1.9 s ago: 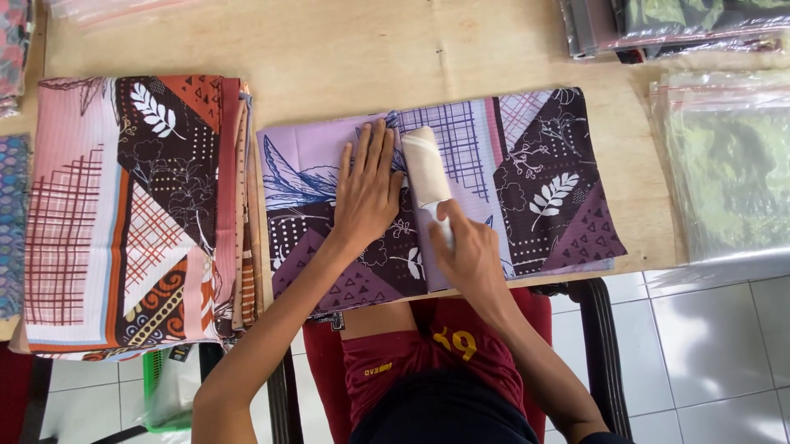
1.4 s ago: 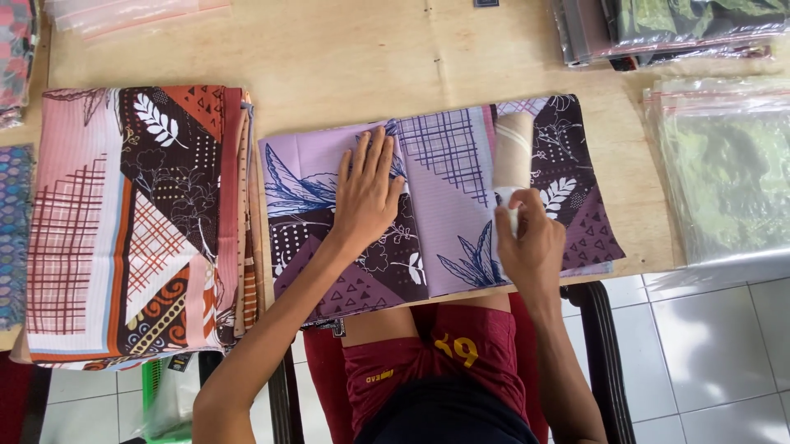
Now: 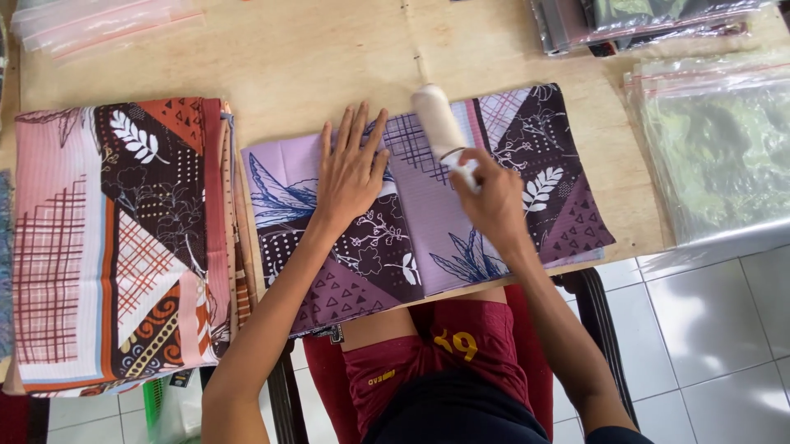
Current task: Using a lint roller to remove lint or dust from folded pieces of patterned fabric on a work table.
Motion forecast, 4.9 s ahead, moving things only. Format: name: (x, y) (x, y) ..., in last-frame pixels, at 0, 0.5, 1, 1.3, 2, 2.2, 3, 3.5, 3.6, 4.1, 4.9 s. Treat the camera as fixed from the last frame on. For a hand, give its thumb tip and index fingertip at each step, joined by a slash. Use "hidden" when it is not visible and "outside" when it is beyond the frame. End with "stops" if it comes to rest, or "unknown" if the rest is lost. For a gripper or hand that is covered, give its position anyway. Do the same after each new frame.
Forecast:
lint roller with white handle: (443, 133) (574, 107) (489, 249) (580, 225) (584, 226) (603, 225) (498, 249) (479, 158) (437, 148) (551, 105) (370, 125)
left hand: (386, 150)/(384, 109) (387, 151)/(388, 115) (467, 253)/(455, 198) (465, 253)/(455, 201) (465, 253)/(455, 200) (465, 253)/(455, 200) (466, 253)/(453, 198) (429, 211)/(410, 156) (416, 194)/(403, 140) (407, 193)/(401, 143) (426, 320)/(442, 268)
right hand: (450, 181)/(454, 169) (567, 149)/(578, 142) (494, 294)/(501, 286) (574, 269)/(587, 264) (584, 279)/(584, 274) (597, 275)/(597, 270) (512, 305)/(513, 306) (490, 227)/(476, 221) (462, 207)/(446, 205) (555, 156)/(538, 161) (408, 131)/(398, 114)

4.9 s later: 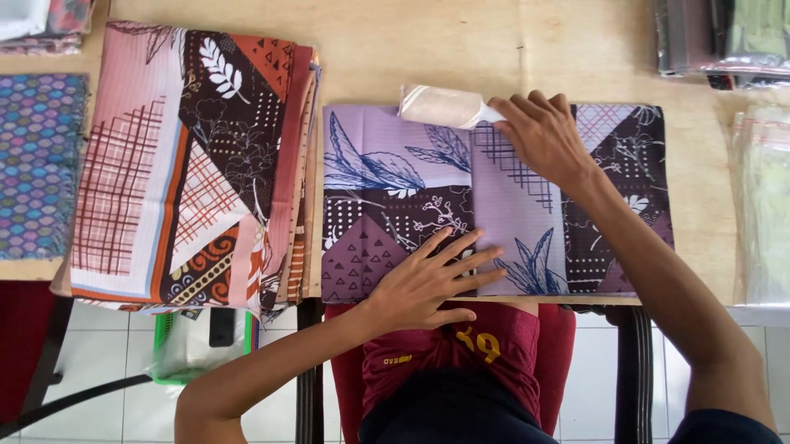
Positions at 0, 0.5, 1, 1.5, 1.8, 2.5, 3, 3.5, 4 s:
lint roller with white handle: (457, 110) (463, 158) (361, 187) (356, 101) (362, 139) (385, 314) (396, 258) (398, 230) (377, 299)
left hand: (479, 321)/(505, 273) (473, 321)/(501, 280) (431, 327)/(457, 273) (430, 332)/(457, 277) (384, 220)/(385, 182) (383, 135)/(377, 136) (392, 171)/(394, 156) stops
right hand: (495, 124)/(488, 104) (504, 170)/(499, 155) (404, 188)/(397, 173) (400, 112)/(393, 97) (414, 145)/(399, 129) (458, 300)/(418, 293) (447, 260)/(430, 250) (449, 241)/(434, 223) (457, 281)/(407, 276)

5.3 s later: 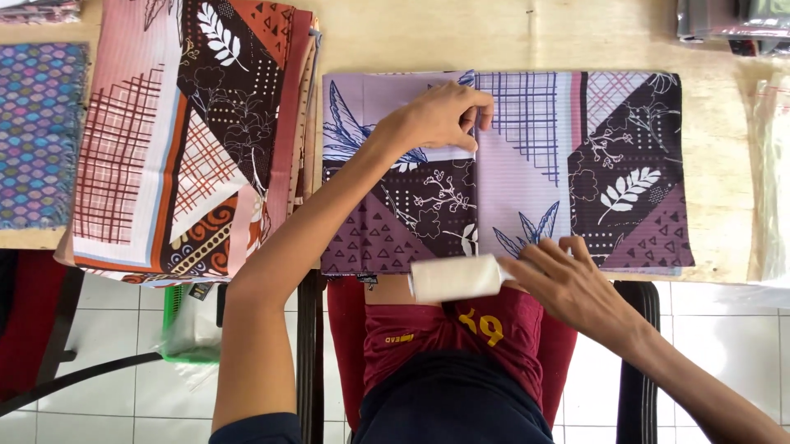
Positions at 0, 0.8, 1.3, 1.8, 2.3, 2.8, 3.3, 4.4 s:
lint roller with white handle: (470, 276) (464, 121) (468, 79) (463, 146) (465, 72) (435, 93) (447, 86) (475, 159)
left hand: (471, 150)/(479, 131) (484, 303)/(530, 269) (482, 301)/(520, 254) (480, 239)/(474, 248) (475, 256)/(488, 240) (478, 285)/(501, 238) (393, 120)/(399, 91) (486, 302)/(514, 247)
right hand: (526, 284)/(502, 264) (504, 128)/(494, 115) (508, 96)/(498, 77) (506, 152)/(497, 137) (502, 92)/(495, 76) (468, 101)/(468, 93) (468, 157)/(446, 151) (517, 171)/(514, 152)

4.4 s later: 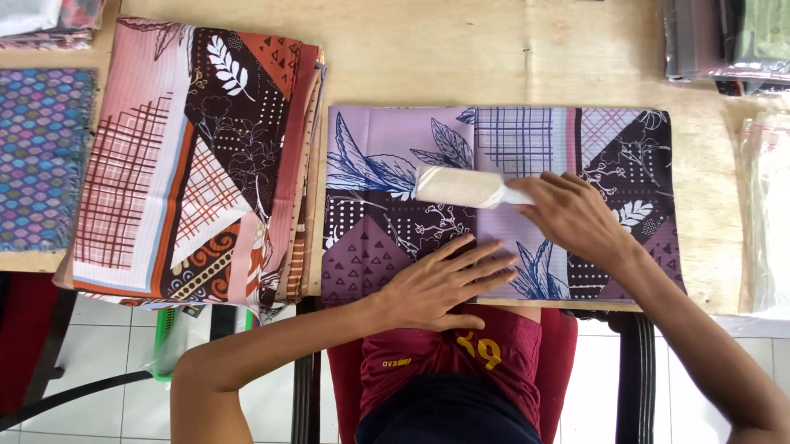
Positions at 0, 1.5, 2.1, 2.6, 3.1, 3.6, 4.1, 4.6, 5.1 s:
lint roller with white handle: (474, 189) (466, 196) (460, 310) (470, 240) (459, 128) (441, 129) (410, 235) (462, 294) (489, 279)
left hand: (485, 332)/(512, 277) (484, 143)/(484, 148) (477, 158)/(480, 149) (512, 336)/(537, 322) (483, 323)/(518, 299) (412, 179)/(438, 163) (449, 145)/(464, 147) (463, 148)/(467, 138) (492, 247)/(480, 203)
right hand: (515, 202)/(511, 183) (514, 208)/(501, 182) (524, 321)/(497, 295) (517, 247)/(500, 231) (498, 138)/(492, 124) (485, 146)/(480, 130) (484, 229)/(444, 225) (510, 340)/(504, 307) (491, 331)/(475, 337)

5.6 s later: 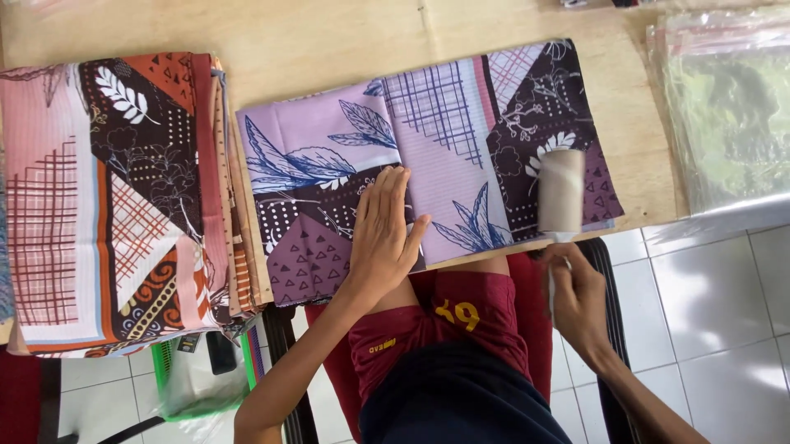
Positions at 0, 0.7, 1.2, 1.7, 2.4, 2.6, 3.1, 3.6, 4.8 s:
lint roller with white handle: (560, 207) (429, 98) (513, 44) (383, 2) outside stops
purple and black patterned fabric: (428, 171) (428, 171) (428, 171) (428, 171) (428, 171) (428, 171) (461, 160) (500, 138) (505, 153)
left hand: (428, 216)/(408, 171) (389, 131)/(371, 86) (384, 129)/(356, 77) (306, 245)/(240, 226) (280, 254)/(273, 261) (282, 251)/(277, 260) (367, 233)/(378, 210) (542, 195)/(582, 162) (540, 231)/(569, 207)
right hand: (562, 265)/(537, 263) (438, 172)/(431, 176) (520, 114)/(510, 113) (435, 28)/(436, 10) (265, 139)/(235, 140) (261, 139)/(246, 145) (324, 42)/(307, 48) (509, 3)/(502, 18) (542, 75)/(532, 41)

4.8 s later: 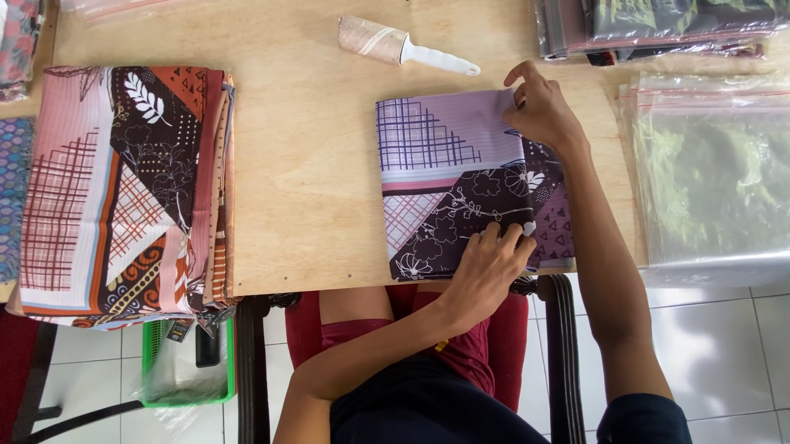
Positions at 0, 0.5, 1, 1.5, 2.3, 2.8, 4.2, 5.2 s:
lint roller with white handle: (391, 46) (391, 46) (385, 48) (386, 95) (380, 95) (407, 225) (446, 241) (569, 219)
left hand: (500, 261)/(526, 241) (500, 262)/(525, 245) (512, 265)/(527, 231) (477, 298)/(506, 255) (469, 175)/(480, 153) (458, 144)/(470, 135) (447, 255)/(437, 193) (478, 267)/(470, 195)
right hand: (514, 117)/(507, 87) (513, 115)/(509, 89) (420, 71)/(419, 46) (444, 140)/(442, 129) (456, 146)/(454, 141) (469, 250)/(449, 235) (455, 303)/(453, 294) (558, 286)/(548, 272)

